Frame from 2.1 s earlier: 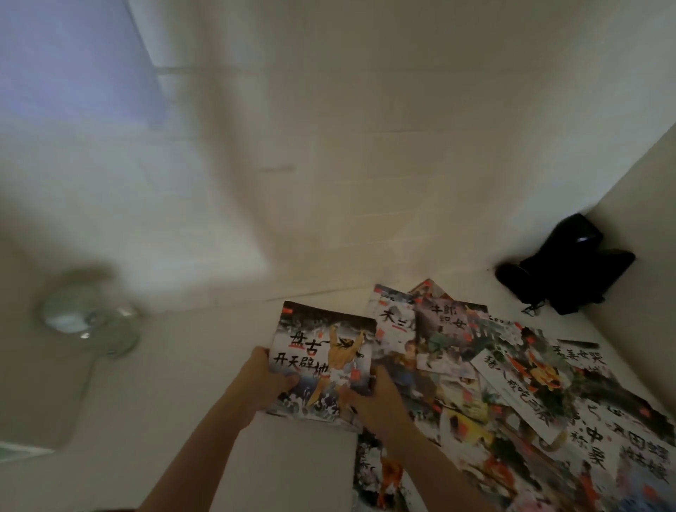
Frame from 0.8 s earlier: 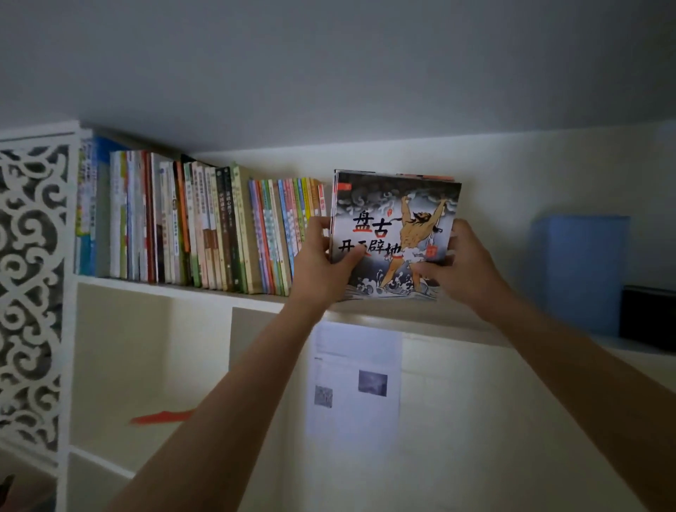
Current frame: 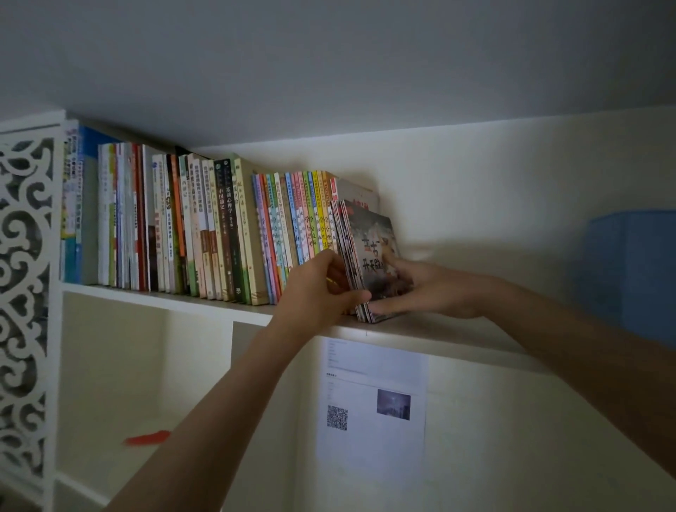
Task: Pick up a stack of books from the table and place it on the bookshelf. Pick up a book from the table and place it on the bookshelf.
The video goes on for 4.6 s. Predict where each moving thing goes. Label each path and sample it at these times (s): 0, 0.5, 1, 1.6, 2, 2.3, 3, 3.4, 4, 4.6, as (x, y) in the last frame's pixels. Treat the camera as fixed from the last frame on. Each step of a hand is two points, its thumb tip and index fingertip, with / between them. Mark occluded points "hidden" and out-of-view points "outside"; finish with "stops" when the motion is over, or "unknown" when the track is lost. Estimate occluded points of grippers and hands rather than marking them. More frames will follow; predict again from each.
stack of picture books with dark giant cover (盘古开天辟地): (368, 261) (367, 256) (387, 297) hidden hidden hidden hidden hidden hidden hidden
left hand: (370, 293)/(351, 269) (362, 292)/(346, 269) outside outside outside outside outside outside outside outside
right hand: (374, 313)/(373, 265) (356, 314)/(356, 263) outside outside outside outside outside outside outside outside

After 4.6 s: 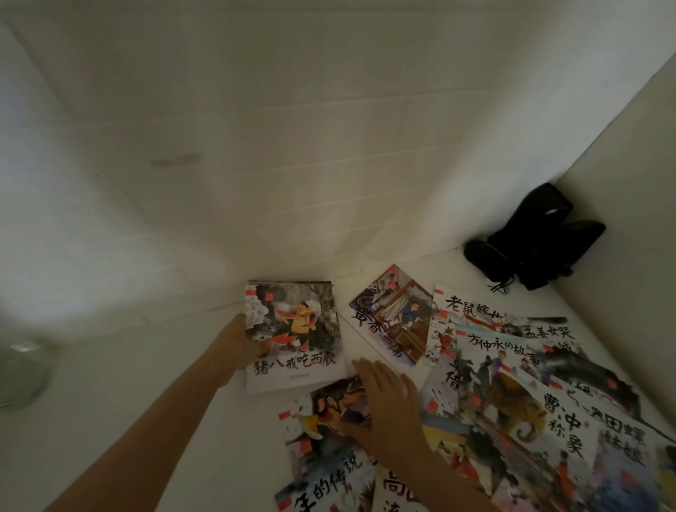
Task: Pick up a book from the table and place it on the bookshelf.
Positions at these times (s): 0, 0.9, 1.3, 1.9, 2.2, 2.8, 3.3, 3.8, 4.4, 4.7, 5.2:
stack of picture books with orange beast cover (年的传说): (330, 493) outside outside (342, 368) (422, 312) (487, 349) (481, 349) (497, 340) (538, 294) (472, 272) (469, 290)
picture book with dark moon goddess cover (嫦娥奔月): (591, 380) (591, 380) (591, 380) (591, 380) (591, 380) (591, 380) (591, 380) (590, 323) (587, 244) (505, 209) (499, 230)
left hand: (275, 342)/(267, 322) (341, 507)/(310, 394) (337, 491)/(311, 391) (327, 357)/(305, 315) (392, 313)/(391, 284) (468, 350)/(442, 310) (477, 373)/(463, 322) (485, 342)/(463, 305) (515, 297)/(499, 248) (457, 283)/(452, 261) (457, 303)/(441, 273)
right hand: (332, 418)/(353, 366) (372, 468)/(373, 364) (363, 459)/(373, 389) (379, 340)/(378, 332) (496, 341)/(515, 316) (594, 474)/(656, 504) (565, 409)/(599, 438) (519, 374)/(529, 383) (546, 340)/(578, 319) (488, 353)/(499, 334) (495, 386)/(502, 352)

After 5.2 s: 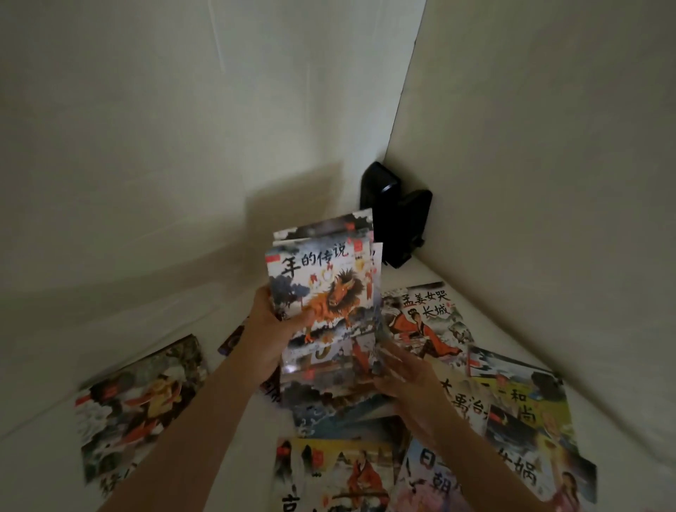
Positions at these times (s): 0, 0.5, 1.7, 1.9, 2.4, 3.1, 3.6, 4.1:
stack of picture books with orange beast cover (年的传说): (322, 296) (324, 317) (335, 327) (338, 328) (342, 328) (342, 325) (341, 328) (349, 324)
picture book with dark moon goddess cover (嫦娥奔月): (325, 226) (309, 245) (363, 267) (390, 294) (371, 273) (364, 285) (356, 276) (448, 280)
left hand: (312, 315)/(293, 285) (325, 356)/(314, 320) (326, 329)/(308, 307) (327, 331)/(309, 308) (322, 342)/(306, 302) (307, 267)/(311, 279) (314, 252)/(314, 270) (323, 311)/(313, 295)
right hand: (375, 386)/(377, 346) (385, 357)/(407, 333) (369, 325)/(387, 294) (352, 365)/(375, 343) (359, 340)/(393, 306) (415, 300)/(391, 295) (414, 277)/(397, 296) (491, 290)/(485, 283)

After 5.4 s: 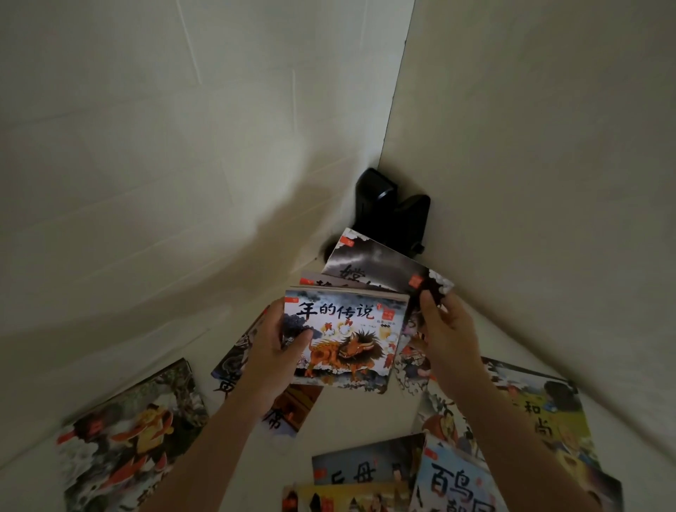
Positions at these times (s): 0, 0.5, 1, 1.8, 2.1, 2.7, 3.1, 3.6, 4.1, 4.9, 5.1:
stack of picture books with orange beast cover (年的传说): (343, 340) (327, 405) (309, 403) (346, 368) (354, 362) (181, 423) (182, 430) (144, 430) stops
picture book with dark moon goddess cover (嫦娥奔月): (386, 274) (382, 327) (491, 330) hidden hidden hidden hidden hidden hidden hidden hidden
stack of picture books with boy and bed curtain cover (黄香温席): (259, 375) (259, 375) (259, 375) (259, 375) (259, 375) (259, 375) (242, 392) (272, 383) (424, 328) (443, 325) (423, 303)
left hand: (314, 329)/(307, 306) (294, 379)/(289, 340) (291, 383)/(263, 336) (324, 359)/(290, 325) (319, 320)/(278, 302) (88, 462)/(101, 432) (119, 460)/(85, 420) (276, 392)/(247, 334) (404, 355)/(384, 345) (421, 338)/(417, 333) (394, 312)/(377, 312)
right hand: (423, 294)/(412, 294) (415, 344)/(407, 348) (539, 329)/(536, 319) (376, 365)/(382, 352) (394, 350)/(386, 343) (188, 421)/(196, 396) (206, 399)/(233, 363) (297, 396)/(318, 375) (529, 367)/(547, 351) (530, 431)/(573, 420) (531, 428)/(570, 415)

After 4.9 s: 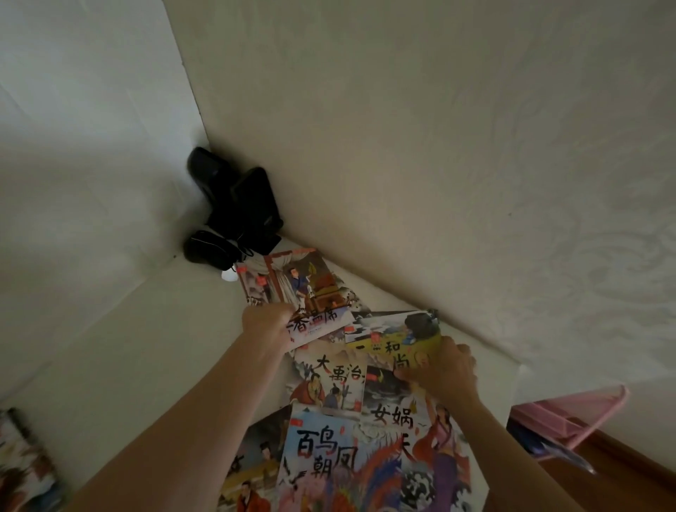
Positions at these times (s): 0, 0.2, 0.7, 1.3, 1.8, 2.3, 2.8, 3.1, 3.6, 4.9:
stack of picture books with boy and bed curtain cover (黄香温席): (298, 296) (263, 281) (304, 388) (324, 423) (355, 400) (354, 394) (367, 363) outside outside (353, 403)
left hand: (292, 312)/(287, 308) (251, 295)/(235, 299) (280, 391)/(269, 383) (304, 456)/(246, 419) (317, 408)/(297, 386) (320, 388)/(302, 347) (313, 374)/(296, 344) (211, 509)/outside outside/(187, 502) (335, 409)/(289, 366)
right hand: (395, 369)/(433, 347) (393, 366)/(428, 344) (392, 339)/(406, 334) (382, 414)/(408, 415) (376, 417)/(384, 394) (378, 388)/(415, 350) (398, 365)/(405, 334) (276, 474)/(281, 421) (280, 486)/(307, 442) (368, 378)/(384, 354)

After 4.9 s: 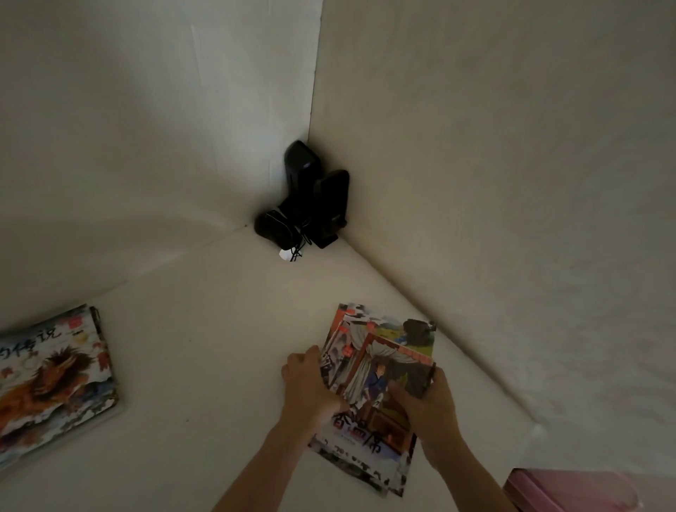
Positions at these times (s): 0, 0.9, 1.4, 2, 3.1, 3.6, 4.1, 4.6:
stack of picture books with boy and bed curtain cover (黄香温席): (372, 399) (354, 342) (356, 345) (124, 360) (108, 342) (197, 314) (195, 305) (204, 317)
left hand: (352, 400)/(320, 349) (329, 288)/(321, 293) (343, 326)/(321, 318) (82, 380)/(60, 375) (55, 368)/(20, 334) (170, 330)/(144, 292) (139, 256)/(146, 259) (176, 337)/(153, 291)
right hand: (388, 383)/(408, 367) (423, 316)/(405, 326) (403, 338)/(386, 343) (172, 358)/(167, 339) (127, 364)/(150, 327) (200, 330)/(234, 297) (240, 267)/(236, 278) (195, 338)/(241, 307)

